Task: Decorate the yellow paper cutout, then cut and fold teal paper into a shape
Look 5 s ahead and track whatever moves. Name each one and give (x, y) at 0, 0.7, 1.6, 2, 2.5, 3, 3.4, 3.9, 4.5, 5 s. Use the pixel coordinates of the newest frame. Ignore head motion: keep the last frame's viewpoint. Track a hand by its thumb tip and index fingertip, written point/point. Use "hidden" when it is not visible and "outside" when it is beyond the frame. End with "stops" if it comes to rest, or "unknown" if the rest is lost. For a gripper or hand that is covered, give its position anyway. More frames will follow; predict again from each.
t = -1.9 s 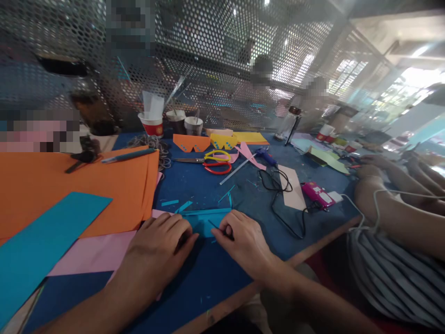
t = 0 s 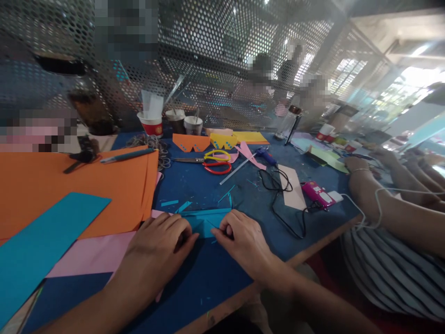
left hand: (196, 232)/(185, 242) (194, 231)/(185, 240) (198, 232)/(183, 243) (196, 231)/(185, 240) (196, 232)/(184, 241) (196, 231)/(184, 242) (194, 235)/(194, 239) (191, 249)/(203, 242) (191, 252)/(204, 241) (183, 252)/(199, 243)
right hand: (216, 229)/(224, 235) (216, 230)/(224, 234) (216, 228)/(225, 234) (216, 228)/(225, 235) (217, 227)/(226, 235) (218, 228)/(226, 234) (218, 227)/(225, 234) (217, 229)/(224, 232) (218, 234)/(221, 227) (226, 235)/(223, 228)

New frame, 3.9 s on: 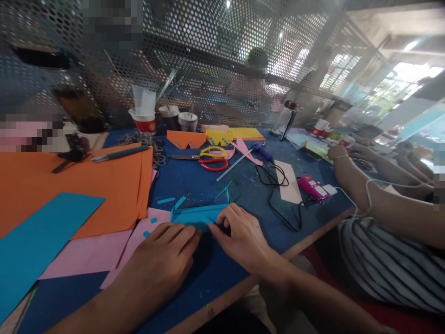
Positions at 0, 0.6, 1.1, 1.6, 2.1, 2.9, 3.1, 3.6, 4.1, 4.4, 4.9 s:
scissors with red and yellow handles: (202, 159) (202, 159) (202, 159) (202, 159) (202, 159) (202, 159) (202, 159) (202, 159) (202, 159) (201, 159) (217, 140)
left hand: (189, 245)/(201, 238) (189, 248)/(202, 237) (181, 248)/(197, 239) (171, 249)/(189, 241) (178, 243)/(188, 242) (174, 244)/(189, 241) (175, 243)/(189, 240) (162, 241)/(177, 245) (171, 187)/(176, 188) (185, 197)/(184, 199) (184, 199)/(184, 207)
right hand: (214, 225)/(221, 227) (216, 230)/(219, 223) (224, 230)/(221, 223) (230, 229)/(222, 224) (204, 229)/(209, 230) (224, 228)/(213, 223) (226, 229)/(215, 223) (252, 190)/(247, 186) (215, 160)/(209, 156) (215, 162)/(210, 158) (226, 155)/(226, 143)

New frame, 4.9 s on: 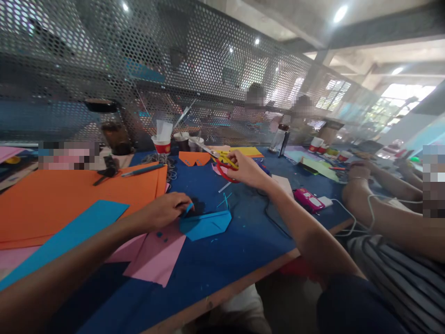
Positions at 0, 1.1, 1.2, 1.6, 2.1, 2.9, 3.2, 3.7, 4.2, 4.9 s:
folded teal paper shape: (206, 225) (213, 239) (214, 239) (215, 239) (178, 192) (144, 190) (148, 193) (150, 194) (148, 199) (147, 199)
scissors with red and yellow handles: (218, 158) (239, 193) (239, 193) (239, 194) (233, 191) (196, 216) (197, 218) (198, 220) (196, 222) (196, 224)
left hand: (190, 207)/(190, 214) (203, 224)/(201, 224) (204, 227)/(201, 226) (203, 236)/(201, 233) (164, 194)/(155, 200) (139, 194)/(141, 194) (145, 196)/(145, 198) (148, 198)/(148, 198) (156, 211)/(151, 203) (155, 209)/(150, 204)
right hand: (225, 170)/(226, 160) (232, 202)/(239, 199) (231, 201)/(237, 199) (231, 202)/(238, 200) (226, 204)/(223, 204) (189, 237)/(208, 230) (190, 238)/(208, 233) (200, 236)/(211, 234) (201, 238)/(211, 236) (201, 239)/(211, 238)

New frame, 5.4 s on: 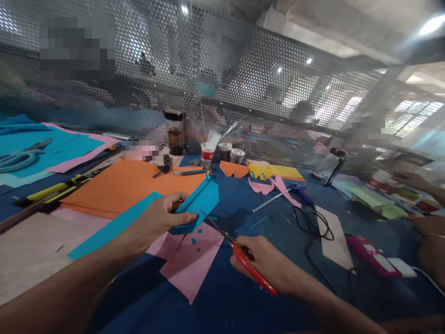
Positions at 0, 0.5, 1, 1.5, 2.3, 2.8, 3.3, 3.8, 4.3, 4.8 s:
right hand: (232, 261)/(245, 265) (236, 264)/(244, 267) (239, 266)/(244, 269) (239, 267)/(247, 268) (241, 265)/(248, 269) (243, 263)/(248, 270) (246, 266)/(248, 271) (246, 262)/(250, 273) (245, 264)/(252, 274) (244, 263)/(255, 278)

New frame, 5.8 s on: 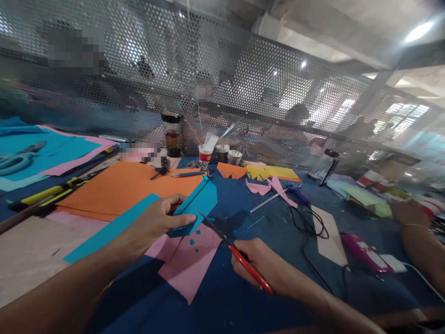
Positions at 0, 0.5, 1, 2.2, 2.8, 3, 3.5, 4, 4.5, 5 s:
folded teal paper shape: (195, 206) (194, 206) hidden (198, 216) (206, 232) (205, 233) (204, 238) (204, 240) stops
scissors with red and yellow handles: (232, 248) (237, 245) (255, 213) (241, 199) stops
right hand: (242, 263)/(250, 274) (244, 265)/(252, 267) (253, 224)/(259, 224) (244, 200)/(241, 195) (224, 242)/(219, 240) (224, 244)/(218, 242) (221, 245)/(219, 242) (218, 238)/(219, 239) stops

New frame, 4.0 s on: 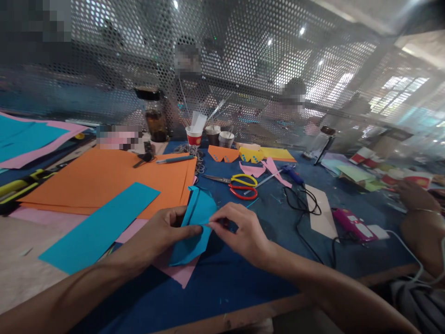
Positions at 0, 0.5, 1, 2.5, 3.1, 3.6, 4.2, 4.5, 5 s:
right hand: (210, 224)/(210, 225) (210, 222)/(210, 222) (210, 221)/(210, 222) (213, 214)/(211, 217) (208, 220)/(212, 220) (208, 220)/(214, 220) (208, 220)/(219, 214) (206, 220)/(215, 209) (207, 220)/(215, 225)

